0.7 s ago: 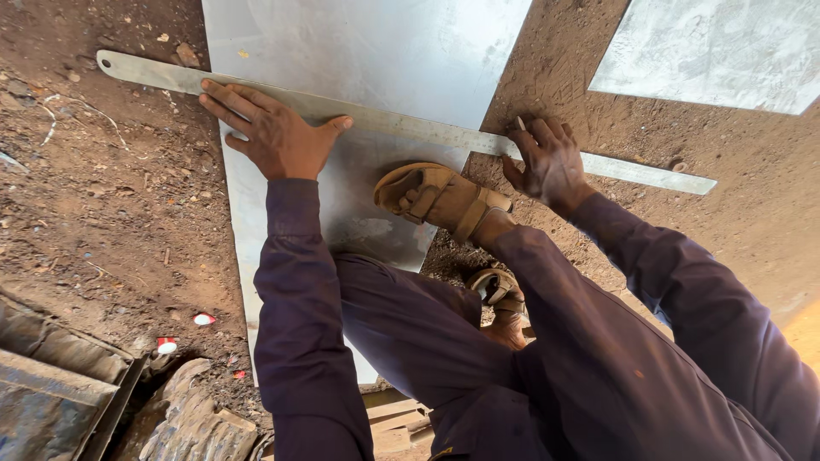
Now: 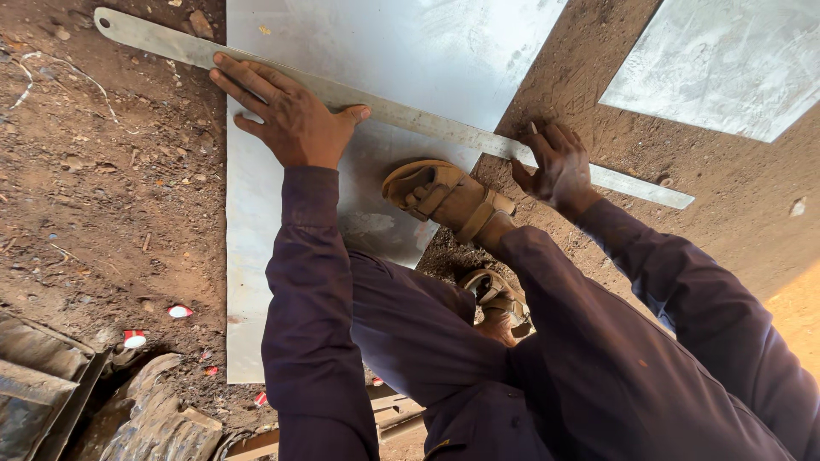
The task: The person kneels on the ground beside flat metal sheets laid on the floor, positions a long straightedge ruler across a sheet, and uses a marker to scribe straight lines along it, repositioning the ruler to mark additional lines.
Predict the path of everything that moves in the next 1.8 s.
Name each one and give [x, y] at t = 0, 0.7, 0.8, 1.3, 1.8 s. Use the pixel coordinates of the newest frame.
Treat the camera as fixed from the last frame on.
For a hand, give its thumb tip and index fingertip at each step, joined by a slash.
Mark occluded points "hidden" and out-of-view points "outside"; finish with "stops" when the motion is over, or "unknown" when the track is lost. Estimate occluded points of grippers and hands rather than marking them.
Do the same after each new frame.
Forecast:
long steel ruler: [397, 115] [390, 105] stops
small white marker: [534, 128] [505, 90] [458, 70] [243, 27] hidden
left hand: [370, 106]/[237, 57] [375, 99]/[256, 54] [375, 98]/[257, 52] [377, 98]/[262, 49] [377, 96]/[273, 56]
right hand: [514, 155]/[529, 136] [510, 94]/[498, 89] [461, 73]/[449, 62] [251, 32]/[240, 21] [248, 37]/[234, 27]

